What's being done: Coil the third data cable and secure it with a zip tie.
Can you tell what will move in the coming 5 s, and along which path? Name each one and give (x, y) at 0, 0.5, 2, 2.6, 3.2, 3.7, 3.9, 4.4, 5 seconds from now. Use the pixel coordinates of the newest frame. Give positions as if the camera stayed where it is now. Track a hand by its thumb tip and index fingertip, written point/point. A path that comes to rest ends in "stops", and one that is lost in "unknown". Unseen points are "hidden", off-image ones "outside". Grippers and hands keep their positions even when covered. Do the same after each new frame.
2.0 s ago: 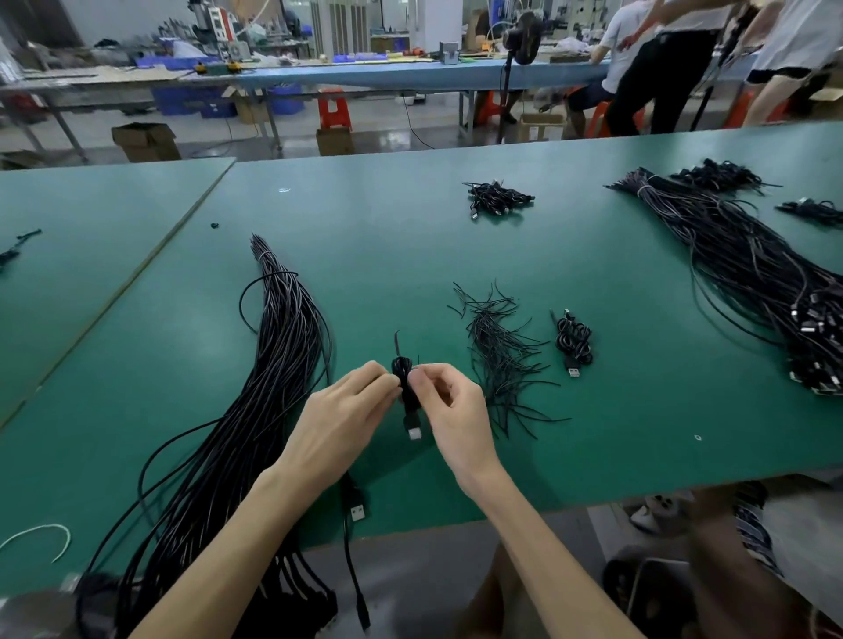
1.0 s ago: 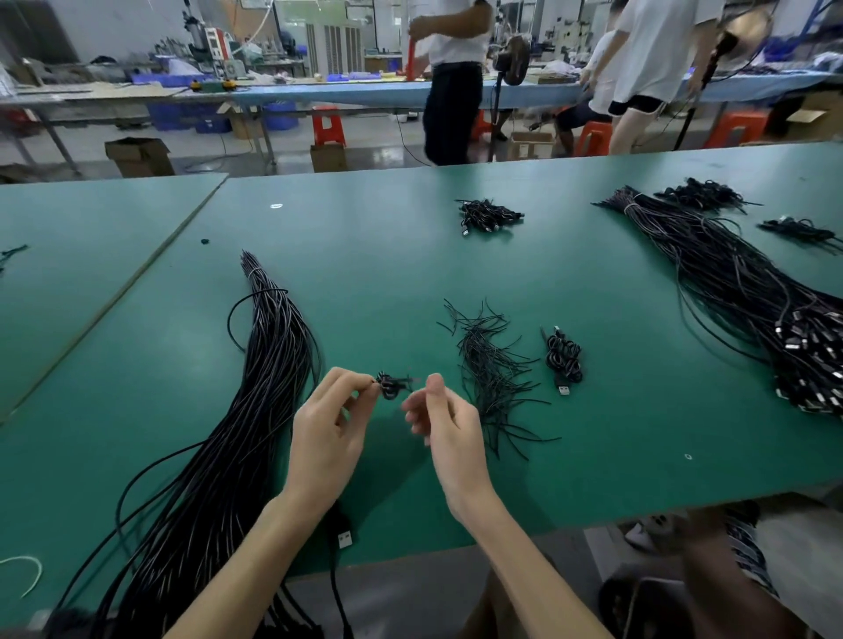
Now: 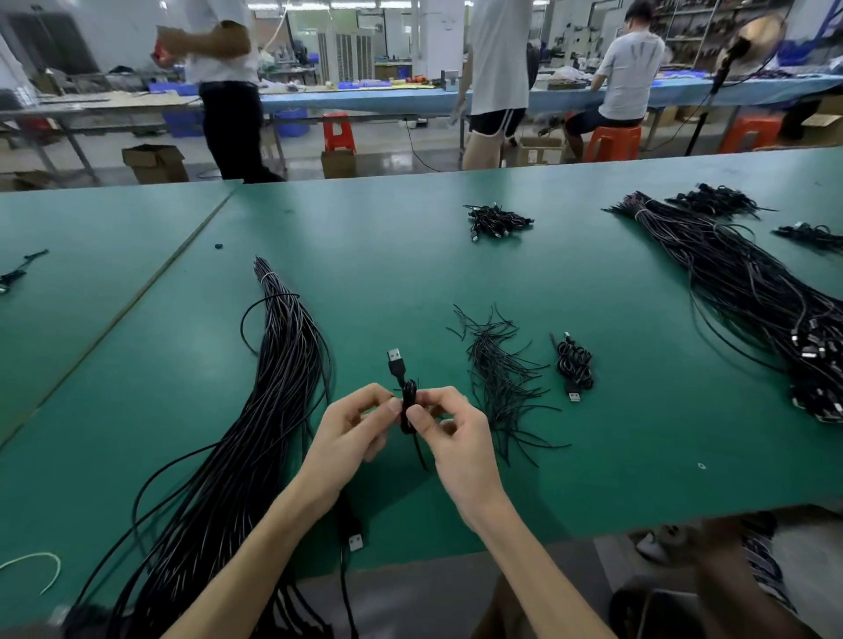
left hand: (398, 401)/(393, 424) (392, 399)/(395, 406) (394, 406)/(396, 408) (393, 407)/(392, 427) (389, 403)/(395, 413) (391, 409)/(390, 398) (389, 407)/(386, 405) (391, 415)/(383, 433) (386, 404)/(386, 400)
right hand: (406, 409)/(405, 398) (437, 382)/(418, 406) (441, 382)/(417, 412) (407, 408)/(403, 402) (399, 413)/(398, 400) (414, 406)/(402, 406) (409, 410)/(401, 406) (408, 418)/(400, 403) (394, 431)/(390, 395)

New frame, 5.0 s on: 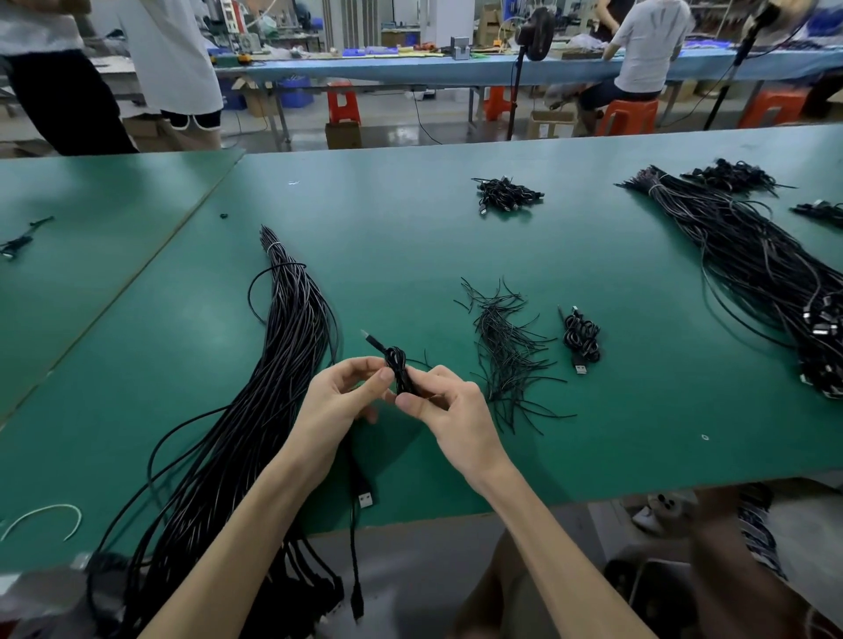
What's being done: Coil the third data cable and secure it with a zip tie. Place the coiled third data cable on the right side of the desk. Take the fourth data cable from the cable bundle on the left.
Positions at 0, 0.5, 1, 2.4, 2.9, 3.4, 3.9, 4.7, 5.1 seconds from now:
black USB data cable: (399, 372) (391, 376) (392, 377) (546, 326) (595, 339) stops
black USB data cable: hidden hidden hidden hidden hidden hidden (327, 357) (435, 337) (459, 346)
left hand: (392, 373)/(392, 369) (386, 380)/(401, 371) (392, 372)/(390, 387) (547, 328)/(532, 327) (592, 326)/(576, 332) (427, 310)/(438, 300) (324, 362)/(325, 357) (455, 326)/(448, 341) (456, 342)/(456, 362)
right hand: (400, 400)/(396, 365) (396, 394)/(409, 364) (405, 387)/(400, 373) (395, 409)/(396, 384) unknown

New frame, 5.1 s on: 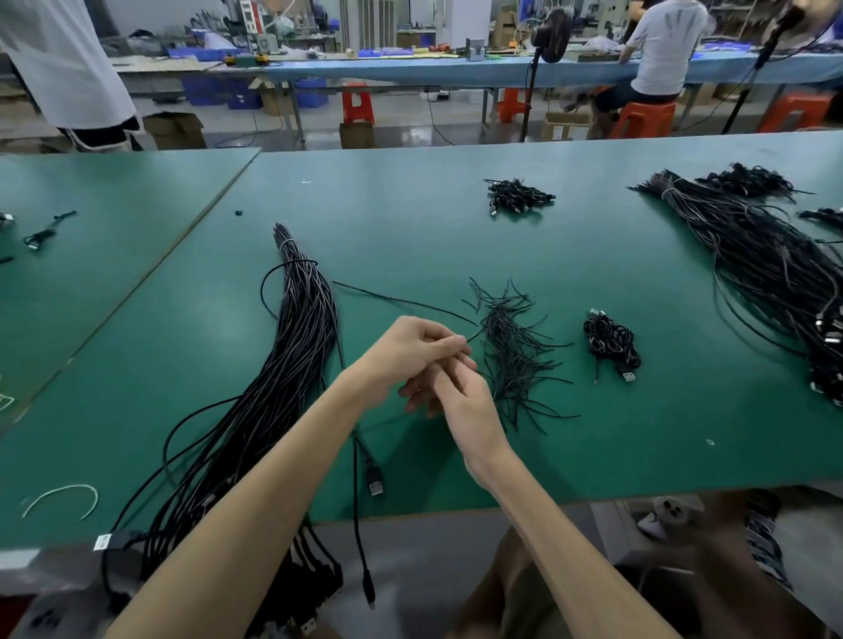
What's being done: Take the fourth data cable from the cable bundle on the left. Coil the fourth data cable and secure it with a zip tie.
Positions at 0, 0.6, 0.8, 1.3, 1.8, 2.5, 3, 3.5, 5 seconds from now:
black USB data cable: (466, 343) (450, 367) (455, 356) (387, 294) (390, 304) (419, 311) (442, 329) (420, 386) (423, 400)
left hand: (464, 339)/(463, 358) (396, 387)/(383, 413) (426, 342)/(427, 369) (375, 325)/(380, 320) (401, 331)/(413, 330) (412, 370)/(435, 344) (403, 335)/(420, 352) (340, 309)/(350, 322) (360, 317)/(376, 345)
right hand: (429, 364)/(411, 375) (471, 358)/(456, 373) (447, 372)/(436, 375) (384, 392)/(389, 387) (422, 371)/(419, 370) (443, 357)/(433, 362) (421, 364)/(421, 346) (401, 383)/(393, 404) (392, 399)/(393, 418)

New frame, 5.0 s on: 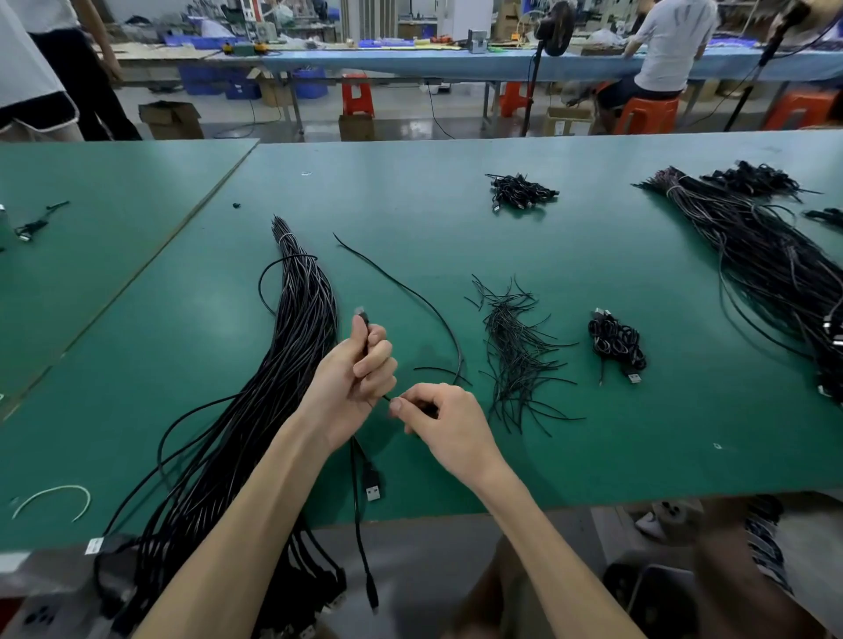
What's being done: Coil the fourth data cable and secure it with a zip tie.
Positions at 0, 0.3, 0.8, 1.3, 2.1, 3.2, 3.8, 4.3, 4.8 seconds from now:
black USB data cable: (424, 401) (427, 397) (414, 380) (414, 373) (394, 369) (383, 360) (415, 377) (402, 366) (398, 379)
left hand: (360, 315)/(377, 344) (348, 302)/(351, 345) (400, 366)/(392, 390) (402, 376)/(416, 377) (361, 322)/(383, 340) (368, 331)/(399, 337) (407, 375)/(399, 401) (396, 367)/(396, 376) (405, 355)/(421, 386)
right hand: (393, 399)/(394, 418) (394, 392)/(398, 410) (420, 385)/(408, 373) (427, 371)/(421, 362) (394, 390)/(398, 401) (398, 386)/(395, 402) (402, 388)/(403, 385) (423, 377)/(418, 366) (411, 379)/(404, 378)

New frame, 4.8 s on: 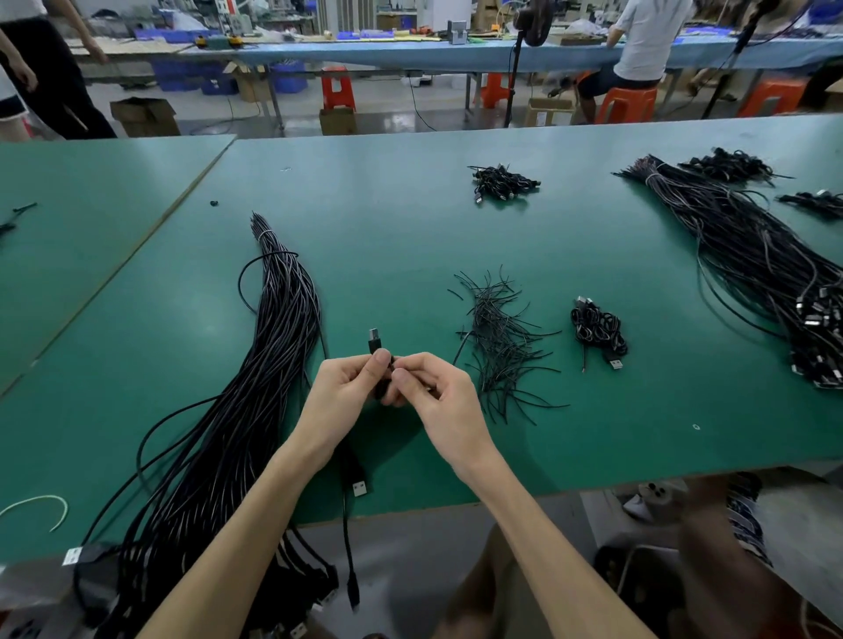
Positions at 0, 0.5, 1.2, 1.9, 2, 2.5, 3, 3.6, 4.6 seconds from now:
black USB data cable: (382, 374) (381, 373) (353, 356) (402, 376) (396, 372) (366, 349) (368, 358) (373, 359) (384, 363)
left hand: (388, 350)/(405, 381) (385, 348)/(406, 361) (327, 325)/(343, 335) (392, 384)/(387, 396) (385, 380)/(382, 391) (369, 348)/(384, 342) (350, 331)/(387, 338) (363, 345)/(390, 338) (368, 344)/(376, 350)
right hand: (395, 374)/(389, 374) (401, 369)/(394, 371) (375, 388)/(374, 409) (408, 380)/(399, 367) (412, 373)/(400, 363) (394, 375)/(386, 380) (382, 382)/(379, 385) (382, 377)/(396, 370) (392, 383)/(392, 354)

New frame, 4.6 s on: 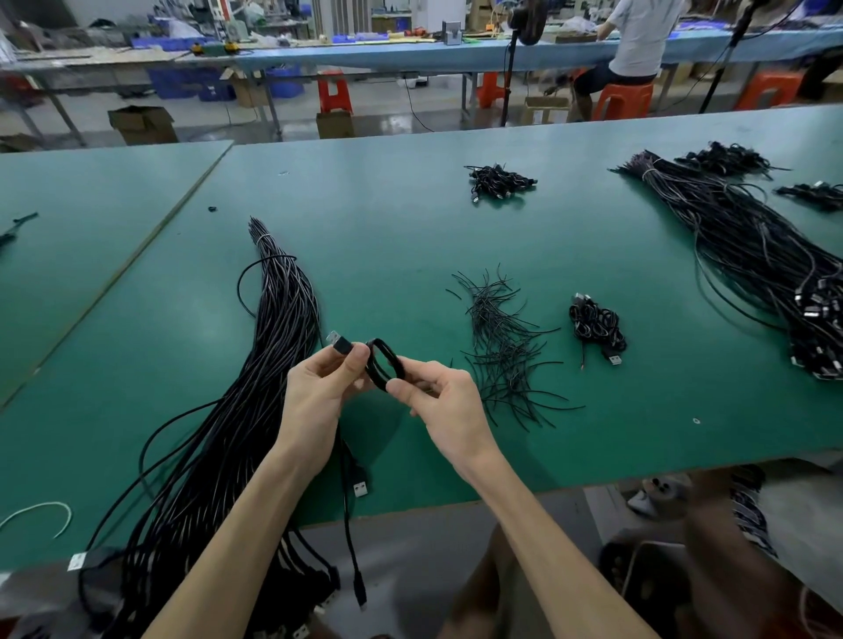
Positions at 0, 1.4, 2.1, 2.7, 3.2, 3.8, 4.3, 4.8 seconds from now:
black USB data cable: (382, 364) (380, 369) (378, 366) (384, 381) (382, 379) (376, 384) (378, 360) (382, 355)
left hand: (365, 345)/(374, 350) (365, 352)/(374, 343) (367, 353)/(375, 348) (376, 383)/(393, 385) (379, 386)/(385, 399) (371, 391)/(379, 401) (347, 370)/(369, 373) (349, 369)/(374, 365)
right hand: (391, 383)/(390, 354) (391, 385)/(392, 354) (388, 380)/(397, 351) (419, 409)/(392, 371) (431, 430)/(412, 370) (425, 428)/(406, 366) (405, 385)/(406, 336) (445, 375)/(463, 366)

